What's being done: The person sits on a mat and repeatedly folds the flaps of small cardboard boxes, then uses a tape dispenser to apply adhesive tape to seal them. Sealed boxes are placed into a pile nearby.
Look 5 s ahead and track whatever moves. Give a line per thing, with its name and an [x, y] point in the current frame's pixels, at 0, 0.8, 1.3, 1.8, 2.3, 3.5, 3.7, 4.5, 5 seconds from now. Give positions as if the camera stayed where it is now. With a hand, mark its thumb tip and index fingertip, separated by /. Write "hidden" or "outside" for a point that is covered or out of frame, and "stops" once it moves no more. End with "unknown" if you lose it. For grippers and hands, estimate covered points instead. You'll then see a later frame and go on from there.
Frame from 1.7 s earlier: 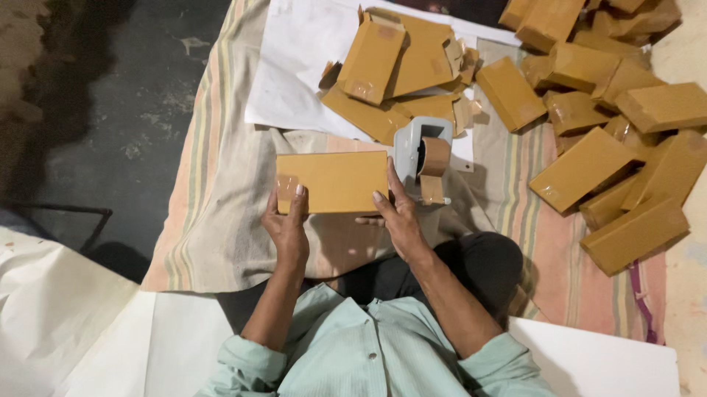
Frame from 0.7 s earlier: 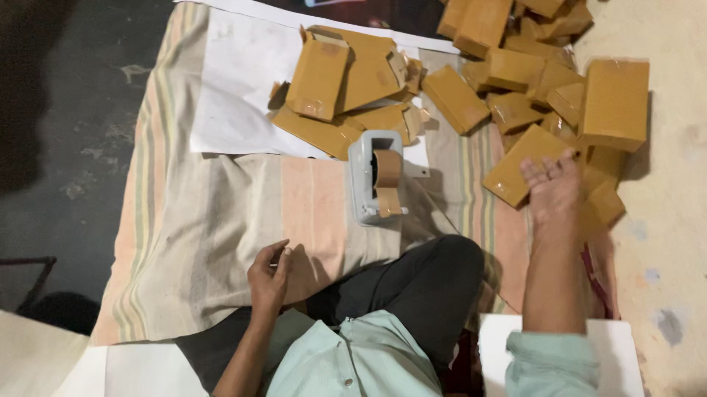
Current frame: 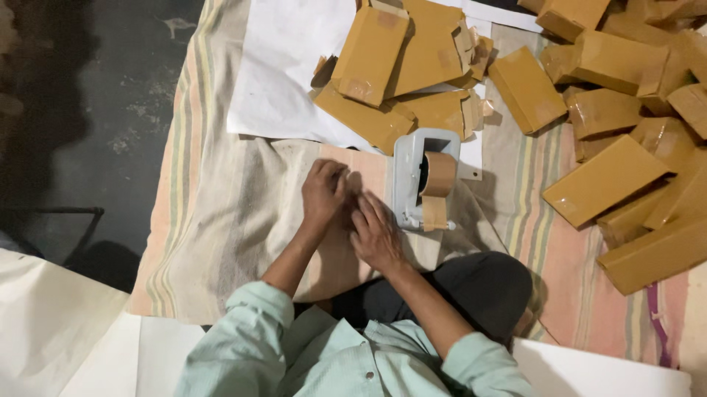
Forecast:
brown cardboard box with end flaps: [370, 53] [376, 55] [308, 151] [325, 259] [333, 277] [363, 306] [362, 310] [365, 298] [343, 264]
left hand: [341, 174]/[343, 166] [379, 121]/[376, 94] [291, 182]/[296, 170] [311, 238]/[292, 220] [323, 225]/[301, 196] [335, 230]/[328, 222] [338, 234]/[322, 214] [349, 235]/[346, 223] [348, 198]/[348, 180]
right hand: [353, 230]/[354, 209] [349, 221]/[352, 196] [353, 215]/[356, 191] [366, 219]/[377, 195] [349, 237]/[375, 194] [383, 214]/[369, 215] [376, 224]/[369, 222] [380, 236]/[379, 216] [446, 201]/[455, 194]

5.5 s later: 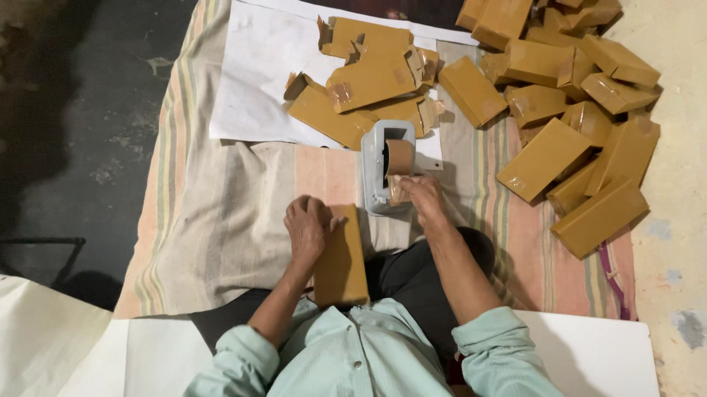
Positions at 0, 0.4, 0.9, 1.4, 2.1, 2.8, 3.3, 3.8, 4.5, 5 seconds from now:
brown cardboard box with end flaps: [339, 255] [365, 262] [372, 254] [370, 256] [346, 258] [352, 252] [359, 254] [367, 253] [365, 263] [353, 263]
strip of brown tape: hidden hidden [407, 184] [400, 214] [391, 228] [373, 240] [372, 252] [378, 255] [375, 268] [360, 258]
left hand: [340, 216]/[321, 201] [376, 240]/[367, 214] [389, 226]/[385, 200] [386, 228]/[384, 202] [339, 233]/[327, 214] [359, 251]/[346, 232] [365, 263]/[344, 244] [370, 268]/[357, 237] [360, 274]/[376, 232] [349, 264]/[365, 224]
right hand: [399, 178]/[398, 187] [406, 164]/[406, 174] [416, 179]/[418, 180] [404, 213]/[397, 222] [392, 219]/[386, 225] [381, 233]/[373, 245] [378, 244]/[369, 254] [383, 246]/[373, 257] [368, 264]/[372, 272] [374, 274]/[389, 279]

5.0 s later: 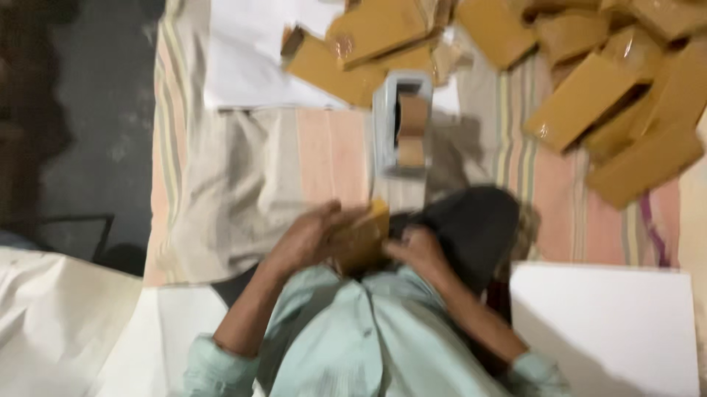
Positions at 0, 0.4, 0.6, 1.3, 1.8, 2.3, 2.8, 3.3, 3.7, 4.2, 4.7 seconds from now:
brown cardboard box with end flaps: [359, 239] [356, 239] [347, 238] [335, 224] [336, 223] [341, 246] [351, 232] [363, 233] [365, 233] [362, 234] [366, 238]
strip of brown tape: [367, 234] [357, 226] [358, 228] [364, 236] [367, 240] [365, 269] hidden hidden hidden hidden hidden
left hand: [352, 244]/[366, 203] [338, 250]/[357, 198] [346, 229]/[341, 198] [326, 212]/[290, 189] [319, 196]/[287, 194] [316, 193]/[310, 201] [287, 189]/[326, 177] [358, 216]/[344, 185] [336, 209]/[347, 181] [333, 177]/[327, 178] [345, 182]/[338, 187]
right hand: [385, 247]/[400, 251] [347, 238]/[360, 207] [351, 257]/[359, 229] [371, 215]/[366, 216] [372, 222]/[367, 194] [358, 250]/[348, 231] [361, 214]/[365, 210] [385, 197]/[379, 175] [399, 188]/[374, 181] [387, 199]/[381, 202] [381, 172]/[371, 175]

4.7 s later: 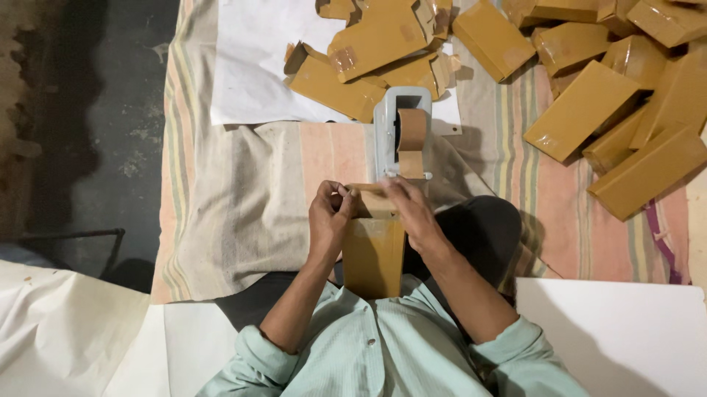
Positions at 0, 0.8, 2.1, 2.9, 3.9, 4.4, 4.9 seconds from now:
brown cardboard box with end flaps: [372, 247] [375, 243] [388, 246] [386, 244] [374, 243] [365, 245] [356, 245]
strip of brown tape: hidden hidden hidden [412, 181] [406, 200] [404, 220] [388, 227]
left hand: [351, 192]/[345, 197] [360, 198]/[360, 183] [397, 205]/[395, 191] [396, 202]/[393, 189] [368, 202]/[362, 197] [363, 220]/[354, 206] [352, 223]/[340, 211]
right hand: [387, 182]/[377, 185] [387, 201]/[377, 186] [412, 161]/[420, 179] [416, 177]/[415, 189] [404, 200]/[410, 201] [410, 213]/[400, 216] [389, 216]/[383, 225]

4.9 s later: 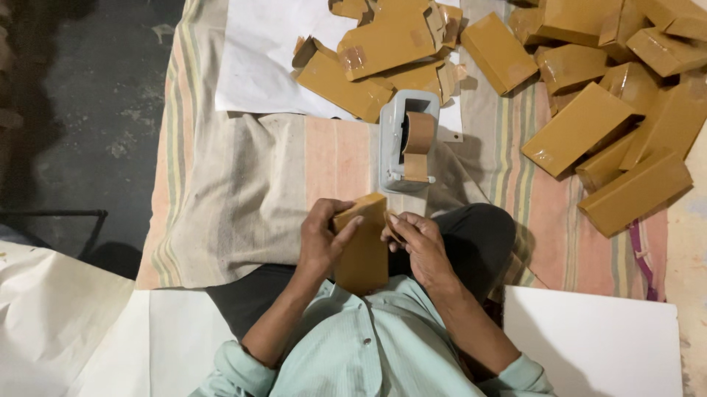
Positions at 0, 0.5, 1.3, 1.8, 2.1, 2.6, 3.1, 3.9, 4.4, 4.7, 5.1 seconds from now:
brown cardboard box with end flaps: [360, 245] [370, 247] [380, 247] [383, 247] [383, 251] [379, 252] [379, 248] [383, 249] [382, 253] [383, 256] [370, 256]
strip of brown tape: [392, 228] [380, 223] [385, 231] [388, 234] [396, 236] [408, 240] [403, 240] [389, 238] [386, 251] [388, 258] [375, 258]
left hand: [357, 223]/[346, 209] [372, 236]/[359, 202] [373, 250]/[381, 209] [382, 254]/[382, 210] [381, 259]/[393, 222] [369, 266]/[377, 219] [367, 259]/[366, 204] [372, 267]/[377, 224] [367, 284]/[389, 234] [368, 290]/[395, 242] [350, 281]/[370, 237]
right hand: [394, 218]/[387, 226] [385, 223]/[384, 234] [387, 230]/[388, 238] [389, 229]/[394, 241] [409, 216]/[395, 240] [423, 214]/[397, 250] [407, 242]/[400, 243] [396, 236]/[397, 249] [391, 253]/[396, 262] [394, 265]/[391, 269] [398, 257]/[398, 279]

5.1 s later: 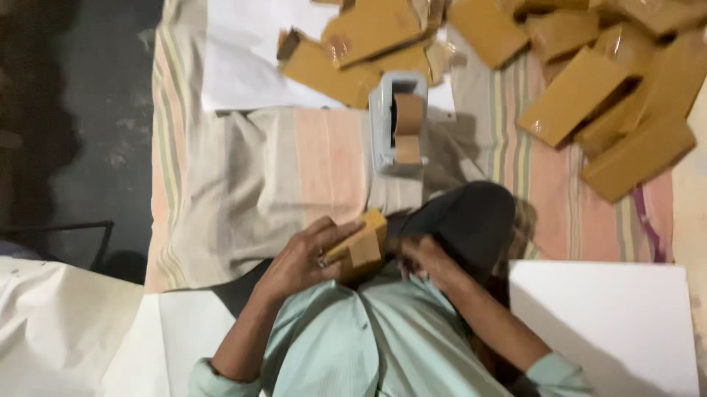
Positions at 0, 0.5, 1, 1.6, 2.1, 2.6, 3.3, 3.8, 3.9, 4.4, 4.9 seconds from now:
brown cardboard box with end flaps: [358, 247] [357, 243] [336, 224] [313, 186] [320, 179] stops
left hand: [340, 274]/[356, 228] [337, 262]/[357, 218] [309, 196]/[294, 188] [277, 176]/[256, 164] [319, 179]/[289, 152] [331, 184]/[318, 157] [331, 213]/[291, 157] [315, 201]/[295, 152] [319, 204]/[294, 154] [326, 211]/[295, 155] [326, 210]/[302, 155]
right hand: [391, 244]/[395, 266] [353, 264]/[361, 227] [374, 229]/[381, 205] [355, 169]/[362, 155] [326, 184]/[336, 146] [335, 183]/[335, 150] [324, 185]/[334, 146] [307, 200]/[308, 162] [307, 193]/[308, 154] [321, 199]/[336, 156] [320, 214]/[326, 167]

